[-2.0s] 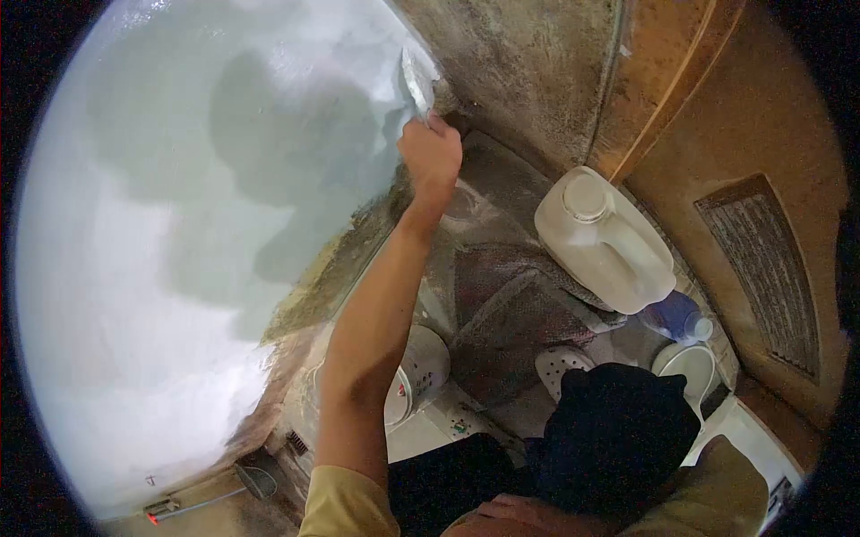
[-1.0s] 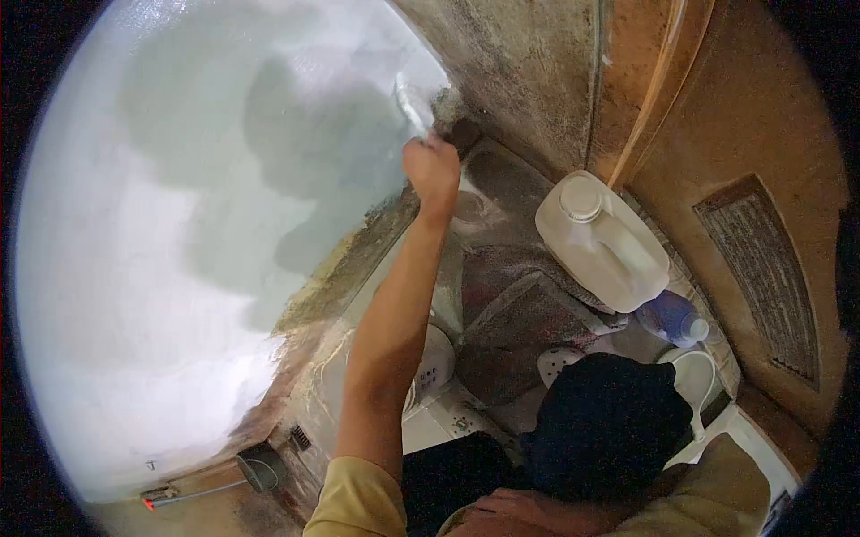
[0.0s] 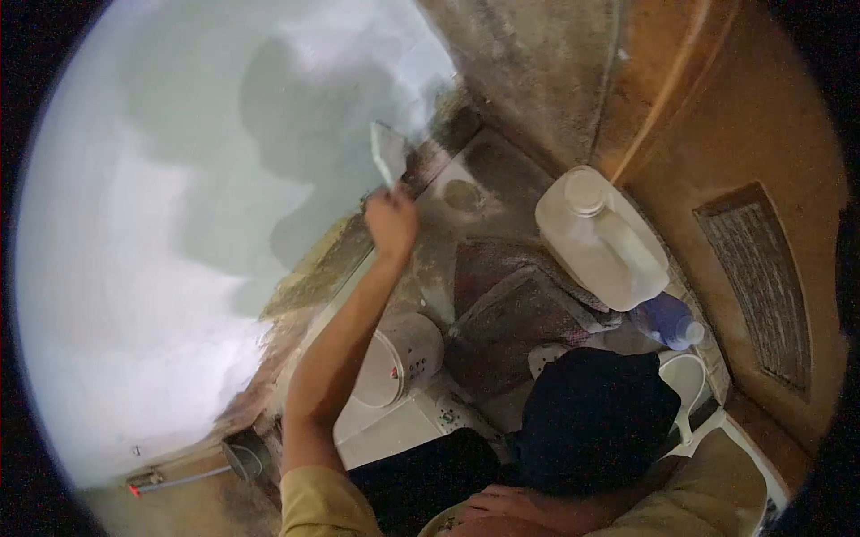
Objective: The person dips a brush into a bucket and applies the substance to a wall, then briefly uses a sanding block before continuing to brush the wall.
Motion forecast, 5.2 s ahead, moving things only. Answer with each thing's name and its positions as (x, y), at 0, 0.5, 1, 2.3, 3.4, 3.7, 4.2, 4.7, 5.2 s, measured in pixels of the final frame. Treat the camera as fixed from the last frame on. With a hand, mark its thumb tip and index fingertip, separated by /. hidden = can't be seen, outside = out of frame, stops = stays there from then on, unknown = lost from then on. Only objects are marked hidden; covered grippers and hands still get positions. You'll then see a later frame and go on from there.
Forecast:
white paint brush: (388, 157) (326, 364) (346, 378) hidden hidden (381, 386) (381, 350) (376, 340) (385, 349)
left hand: (396, 183)/(394, 194) (307, 389)/(306, 403) (342, 389)/(336, 397) (380, 373)/(380, 365) (370, 377)/(369, 368) (361, 382)/(357, 371) (375, 360)/(369, 354) (374, 351)/(374, 349) (377, 357)/(370, 357)
right hand: outside/(455, 515) outside/(460, 530) outside/(420, 533) outside outside outside outside outside outside

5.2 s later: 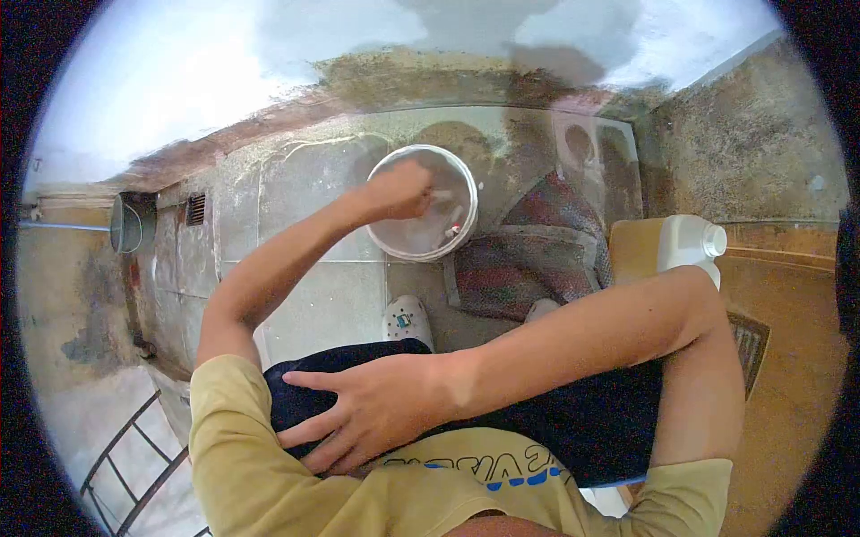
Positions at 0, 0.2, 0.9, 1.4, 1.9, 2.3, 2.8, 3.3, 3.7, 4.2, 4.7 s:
white paint brush: (441, 197) (416, 183) (368, 205) (369, 197) (325, 104) (325, 91) (327, 85) (325, 74) (334, 72) (332, 97) (294, 88)
left hand: (427, 198)/(414, 193) (387, 171)/(386, 175) (319, 199)/(326, 201) (342, 205)/(333, 200) (314, 127)/(303, 141) (312, 113)/(298, 119) (310, 102)/(302, 114) (309, 83)/(287, 97) (318, 76)/(299, 87) (309, 112)/(290, 124) (286, 111)/(282, 127)
right hand: (360, 461)/(331, 466) (356, 454)/(325, 463) (351, 450)/(317, 463) (349, 450)/(315, 463) (354, 443)/(313, 459) (352, 434)/(315, 447) (350, 423)/(315, 438) (351, 427)/(309, 443) (353, 434)/(311, 455) (357, 441)/(316, 460) (362, 442)/(320, 456)

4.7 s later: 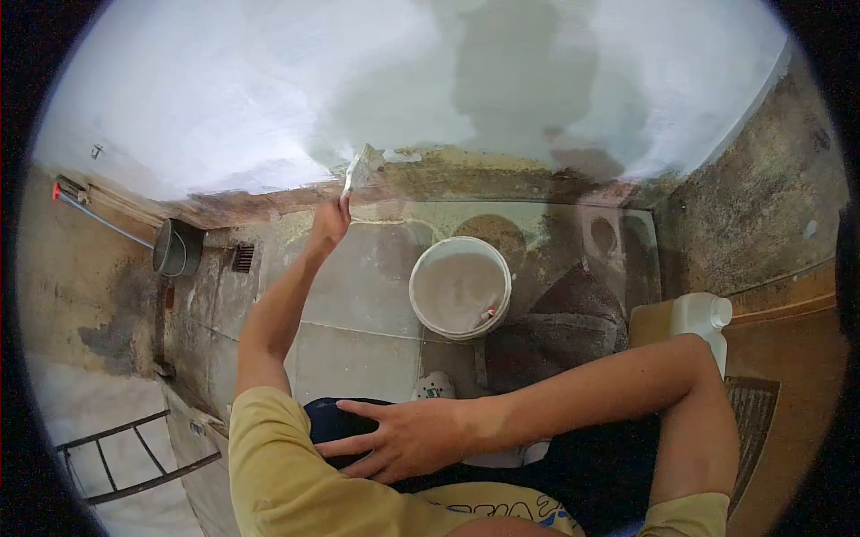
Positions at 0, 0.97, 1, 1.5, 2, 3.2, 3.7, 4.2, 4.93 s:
white paint brush: (356, 170) (371, 183) (374, 182) (362, 176) (387, 173) (404, 171) (374, 189) (295, 197) hidden
left hand: (348, 190)/(343, 204) (370, 203)/(373, 213) (370, 202)/(371, 211) (355, 194)/(350, 202) (376, 190)/(366, 201) (387, 190)/(377, 197) (360, 207)/(353, 216) (297, 211)/(294, 221) (450, 288)/(444, 283)
right hand: (390, 480)/(349, 486) (391, 487)/(362, 492) (390, 488)/(360, 494) (387, 486)/(352, 494) (390, 486)/(352, 493) (387, 481)/(352, 490) (386, 480)/(352, 489) (393, 486)/(357, 498) (386, 501)/(349, 512)

